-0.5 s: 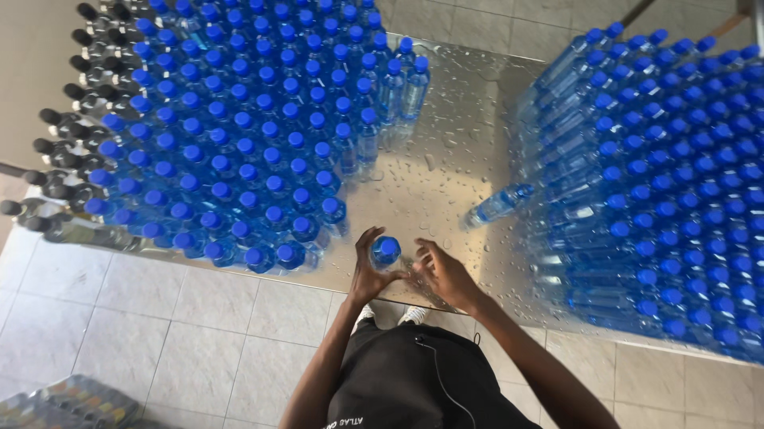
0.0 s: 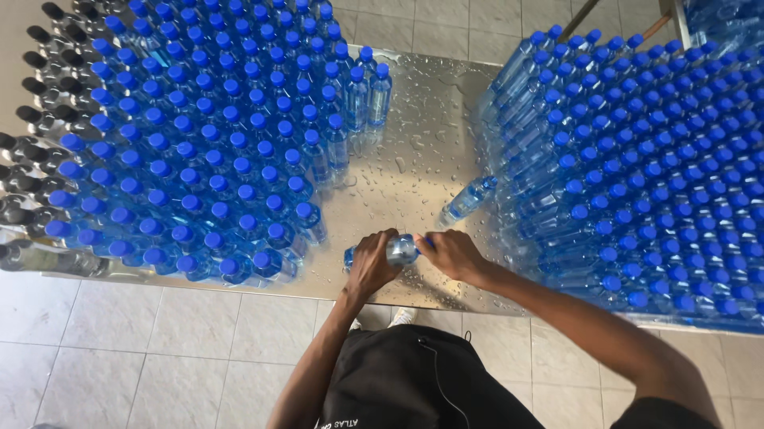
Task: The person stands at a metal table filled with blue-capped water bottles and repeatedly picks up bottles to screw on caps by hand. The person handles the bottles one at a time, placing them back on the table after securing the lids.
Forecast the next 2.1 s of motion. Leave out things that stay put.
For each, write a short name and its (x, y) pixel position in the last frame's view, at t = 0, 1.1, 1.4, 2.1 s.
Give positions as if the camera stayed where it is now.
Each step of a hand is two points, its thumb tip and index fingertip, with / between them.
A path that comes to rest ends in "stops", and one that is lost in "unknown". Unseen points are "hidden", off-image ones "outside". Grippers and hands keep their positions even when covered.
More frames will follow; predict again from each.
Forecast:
blue-capped water bottle: (386, 253) (465, 275) (509, 263) (529, 255)
left hand: (397, 265)/(397, 232) (475, 276)/(488, 262) (529, 278)/(524, 239) (544, 267)/(548, 235)
right hand: (413, 241)/(433, 254) (509, 272)/(516, 280) (529, 255)/(538, 246) (554, 249)/(556, 239)

